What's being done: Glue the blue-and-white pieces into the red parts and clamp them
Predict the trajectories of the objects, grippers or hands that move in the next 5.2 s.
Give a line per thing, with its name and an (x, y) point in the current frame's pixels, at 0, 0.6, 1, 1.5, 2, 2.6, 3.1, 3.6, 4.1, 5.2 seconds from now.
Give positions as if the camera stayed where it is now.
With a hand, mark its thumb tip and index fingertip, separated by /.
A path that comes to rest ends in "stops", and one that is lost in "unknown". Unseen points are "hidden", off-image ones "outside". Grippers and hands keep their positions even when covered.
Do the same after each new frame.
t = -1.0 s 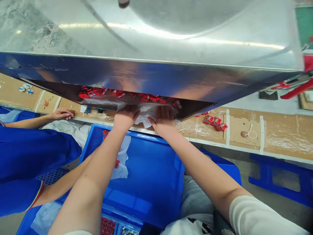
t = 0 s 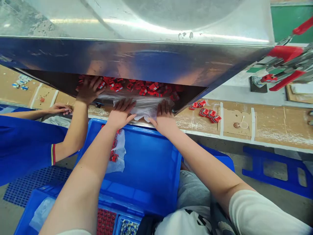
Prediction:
left hand: (136, 115)/(136, 102) (129, 109)/(129, 105) (124, 102)/(123, 101) (124, 112)/(125, 106) (136, 119)/(135, 105) (134, 120)/(135, 107) (97, 140)/(97, 132) (121, 157)/(109, 152) (119, 156)/(109, 151) (120, 156)/(115, 155)
right hand: (149, 118)/(159, 106) (155, 118)/(156, 107) (154, 112)/(152, 104) (155, 125)/(159, 110) (149, 123)/(150, 108) (155, 123)/(155, 108) (144, 147)/(139, 134) (115, 144)/(108, 137) (120, 149)/(114, 141) (129, 157)/(125, 152)

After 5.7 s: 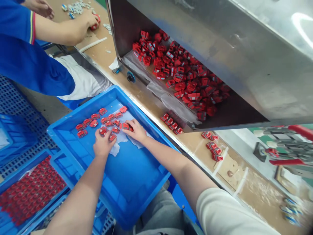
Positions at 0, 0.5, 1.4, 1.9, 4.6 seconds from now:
handful of red plastic parts: (126, 127) (186, 69) hidden hidden hidden
handful of red plastic parts: hidden (141, 135) (179, 87) hidden hidden
handful of red plastic parts: (108, 134) (108, 133) (111, 139) (114, 141) (171, 66)
left hand: (115, 137)/(111, 132) (116, 138)/(112, 132) (119, 142)/(114, 138) (122, 145)/(117, 138) (173, 60)/(181, 65)
right hand: (122, 130)/(125, 122) (199, 66)/(172, 62) (191, 84)/(174, 82) (113, 134)/(109, 122) unknown

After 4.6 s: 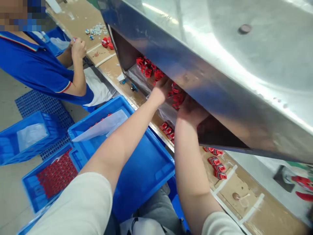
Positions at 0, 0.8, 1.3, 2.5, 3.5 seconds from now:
torn white liner sheet: (102, 127) (112, 145) (123, 159) stops
handful of red plastic parts: (100, 126) (100, 126) (103, 126) (112, 120) (115, 125)
left hand: (167, 77)/(177, 80) (121, 157)/(121, 158) (105, 130)/(97, 124) (113, 127)/(116, 119) (114, 132)/(116, 128)

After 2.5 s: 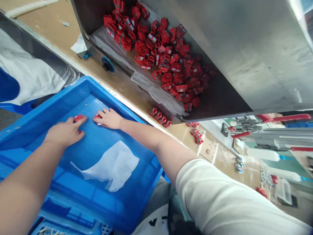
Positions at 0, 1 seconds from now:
handful of red plastic parts: (79, 119) (86, 125)
left hand: (84, 127)/(85, 115) (89, 135)/(89, 128)
right hand: (99, 124)/(94, 119) (188, 64)/(171, 55)

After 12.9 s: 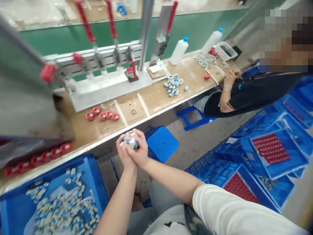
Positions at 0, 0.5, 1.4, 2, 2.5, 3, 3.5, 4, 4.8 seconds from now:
handful of blue-and-white pieces: (130, 140) (179, 87) hidden hidden hidden hidden hidden hidden hidden
handful of blue-and-white pieces: hidden hidden hidden hidden (56, 220) (56, 228) outside (108, 183) (183, 77)
left hand: (126, 142)/(124, 138) (178, 86)/(177, 85) (164, 115)/(170, 109) outside (53, 229)/(44, 232) (49, 234)/(48, 229) outside (100, 180)/(104, 177) (182, 71)/(184, 71)
right hand: (126, 146)/(126, 140) (181, 87)/(182, 84) (186, 83)/(187, 78) (61, 206)/(62, 203) (50, 217)/(52, 204) (56, 226)/(60, 218) outside/(52, 234) (108, 177)/(106, 173) (188, 73)/(186, 73)

